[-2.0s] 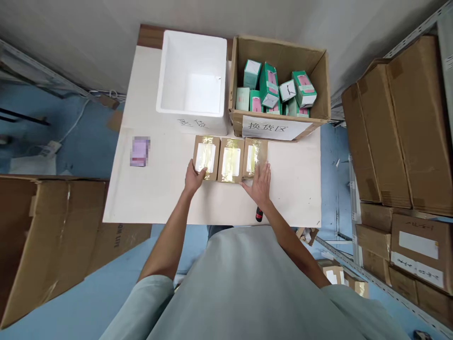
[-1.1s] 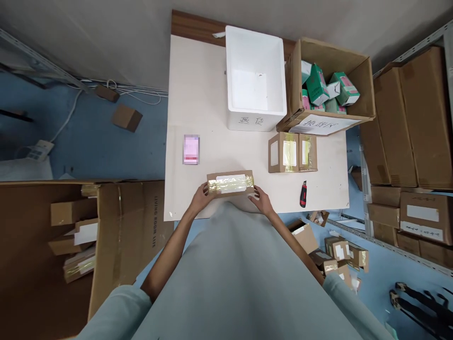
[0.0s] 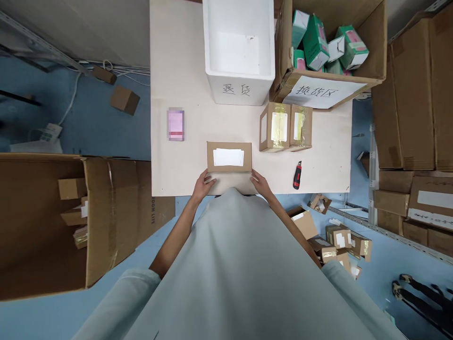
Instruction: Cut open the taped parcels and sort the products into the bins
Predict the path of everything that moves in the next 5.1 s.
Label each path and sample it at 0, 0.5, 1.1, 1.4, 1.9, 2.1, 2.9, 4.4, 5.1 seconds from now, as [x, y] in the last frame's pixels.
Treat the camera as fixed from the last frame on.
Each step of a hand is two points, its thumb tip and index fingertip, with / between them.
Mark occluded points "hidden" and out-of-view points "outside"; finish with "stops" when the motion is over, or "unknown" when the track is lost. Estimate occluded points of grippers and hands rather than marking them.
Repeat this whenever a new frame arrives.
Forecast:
taped cardboard parcel: [229, 158] [231, 168] [232, 167] [243, 169] [227, 165] [216, 165] [227, 170] [225, 161] [226, 162]
taped cardboard parcel: [275, 127] [275, 127] [275, 127] [275, 127] [275, 127] [275, 127] [275, 127] [285, 122] [285, 121]
taped cardboard parcel: [301, 127] [301, 127] [301, 127] [301, 127] [301, 127] [301, 127] [301, 127] [311, 122] [310, 120]
red and black utility knife: [297, 176] [297, 176] [297, 176] [297, 176] [297, 176] [297, 176] [297, 176] [297, 176] [275, 169]
left hand: [217, 179]/[211, 168] [212, 173]/[210, 166] [211, 174]/[210, 167] [235, 189]/[241, 178] [209, 170]/[208, 167] [194, 167]/[193, 167] [203, 176]/[203, 176] [281, 142]/[278, 133] [205, 163]/[203, 159]
right hand: [248, 175]/[249, 169] [256, 172]/[252, 168] [256, 164]/[257, 165] [271, 162]/[269, 167] [253, 162]/[255, 168] [238, 166]/[240, 169] [249, 171]/[250, 174] [308, 139]/[313, 138] [272, 166]/[272, 166]

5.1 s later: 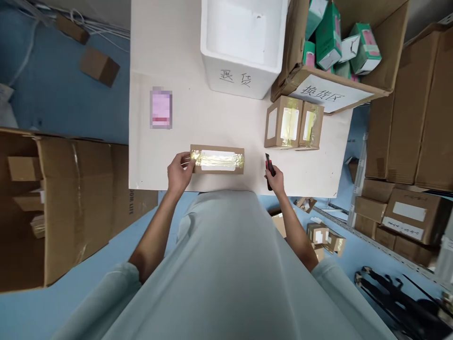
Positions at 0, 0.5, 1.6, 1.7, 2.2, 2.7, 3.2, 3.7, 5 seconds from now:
taped cardboard parcel: [217, 160] [218, 163] [216, 163] [216, 163] [220, 162] [228, 166] [227, 166] [226, 166] [227, 160]
red and black utility knife: [269, 172] [212, 168] [208, 164] [208, 165] [215, 163] [253, 170] [263, 171] [263, 171] [216, 170]
left hand: [193, 160]/[191, 154] [193, 166]/[197, 158] [194, 167]/[198, 158] [194, 167]/[198, 158] [194, 166]/[198, 157] [204, 166]/[205, 158] [207, 164]/[206, 158] [209, 164]/[205, 159] [204, 164]/[204, 157]
right hand: [266, 169]/[266, 168] [208, 168]/[208, 162] [207, 166]/[207, 161] [206, 165]/[206, 161] [218, 164]/[213, 162] [260, 172]/[251, 168] [267, 171]/[259, 168] [265, 172]/[259, 171] [214, 170]/[214, 161]

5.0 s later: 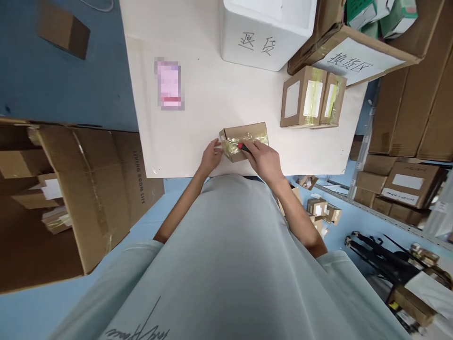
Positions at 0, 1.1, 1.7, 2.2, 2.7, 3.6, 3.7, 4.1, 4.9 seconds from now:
taped cardboard parcel: [244, 141] [242, 140] [243, 144] [244, 144] [246, 140] [241, 139] [242, 140] [244, 140] [215, 144]
red and black utility knife: [246, 151] [229, 149] [229, 157] [245, 168] [276, 157] [264, 145] [267, 148] [267, 153] [260, 154]
left hand: [223, 146]/[221, 138] [229, 132]/[229, 129] [226, 134]/[229, 131] [224, 134]/[226, 130] [264, 142]/[266, 143] [261, 143]/[263, 145] [261, 145]/[263, 147] [259, 144]/[262, 149] [195, 154]/[199, 150]
right hand: [246, 151]/[242, 142] [229, 159]/[232, 144] [236, 166]/[232, 162] [245, 172]/[246, 162] [278, 159]/[273, 155] [267, 153]/[268, 141] [268, 154]/[269, 143] [268, 159]/[270, 154] [258, 147]/[255, 147]

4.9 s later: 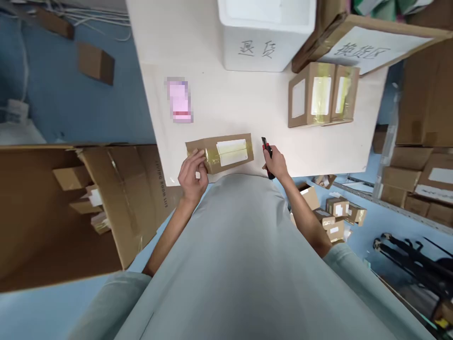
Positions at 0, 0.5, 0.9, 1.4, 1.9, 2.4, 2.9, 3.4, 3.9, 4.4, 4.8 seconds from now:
taped cardboard parcel: [221, 153] [244, 149] [256, 150] [255, 149] [256, 149] [255, 149] [256, 148] [255, 149] [255, 149] [242, 150] [242, 150]
red and black utility knife: [268, 158] [274, 159] [289, 149] [249, 153] [251, 152] [284, 152] [248, 153] [287, 151] [289, 150] [270, 156] [254, 160]
left hand: [203, 164]/[207, 159] [229, 160]/[219, 149] [237, 156]/[234, 148] [237, 155]/[235, 148] [238, 154]/[235, 148] [237, 155]/[233, 147] [236, 156]/[233, 147] [237, 156]/[234, 148] [239, 155]/[233, 146] [222, 156]/[214, 149] [220, 153]/[218, 147]
right hand: [265, 151]/[262, 151] [272, 150]/[271, 152] [286, 150]/[283, 146] [245, 155]/[245, 152] [255, 152]/[249, 152] [286, 153]/[276, 150] [253, 154]/[245, 151] [289, 151]/[281, 150] [287, 151]/[282, 149] [269, 155]/[261, 153] [252, 158]/[247, 155]

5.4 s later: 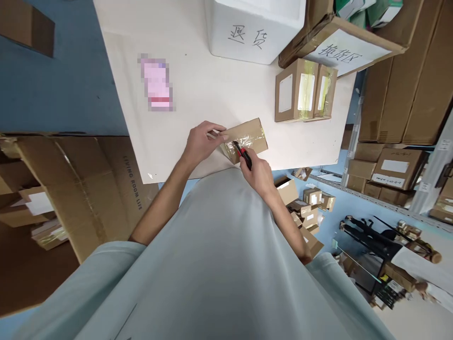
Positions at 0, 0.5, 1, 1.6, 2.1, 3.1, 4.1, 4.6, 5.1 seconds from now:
taped cardboard parcel: [243, 140] [241, 139] [241, 139] [245, 143] [250, 141] [247, 143] [217, 151] [240, 142] [244, 139]
red and black utility knife: [244, 156] [236, 156] [235, 154] [237, 174] [268, 151] [265, 157] [261, 144] [264, 140] [264, 140]
left hand: [226, 137]/[223, 130] [226, 136]/[225, 131] [226, 137]/[225, 131] [223, 136]/[224, 132] [259, 142]/[261, 142] [260, 143]/[261, 146] [202, 166]/[190, 150] [217, 146]/[203, 135] [222, 141]/[218, 152]
right hand: [242, 157]/[240, 149] [232, 158]/[232, 147] [231, 157]/[230, 150] [242, 176]/[237, 168] [275, 154]/[271, 145] [270, 160]/[270, 152] [256, 145]/[254, 140] unknown

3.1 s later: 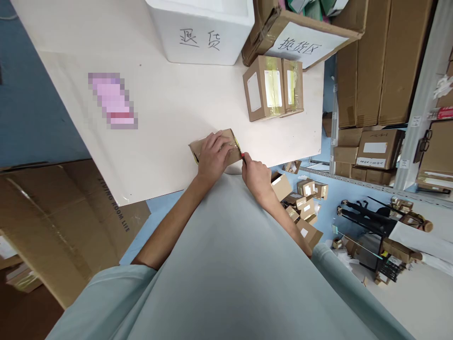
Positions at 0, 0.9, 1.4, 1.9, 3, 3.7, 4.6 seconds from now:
taped cardboard parcel: [215, 150] [184, 165] [212, 150] [217, 145] [226, 146] [228, 149] [228, 138]
red and black utility knife: [244, 160] [241, 146] [243, 141] [243, 141] [243, 141] hidden hidden
left hand: [231, 148]/[234, 150] [171, 181]/[156, 167] [186, 157]/[171, 147] [193, 150]/[191, 163] [209, 164]/[218, 156] [195, 165]/[188, 153] [221, 147]/[222, 144]
right hand: [245, 163]/[245, 155] [233, 148]/[231, 144] unknown

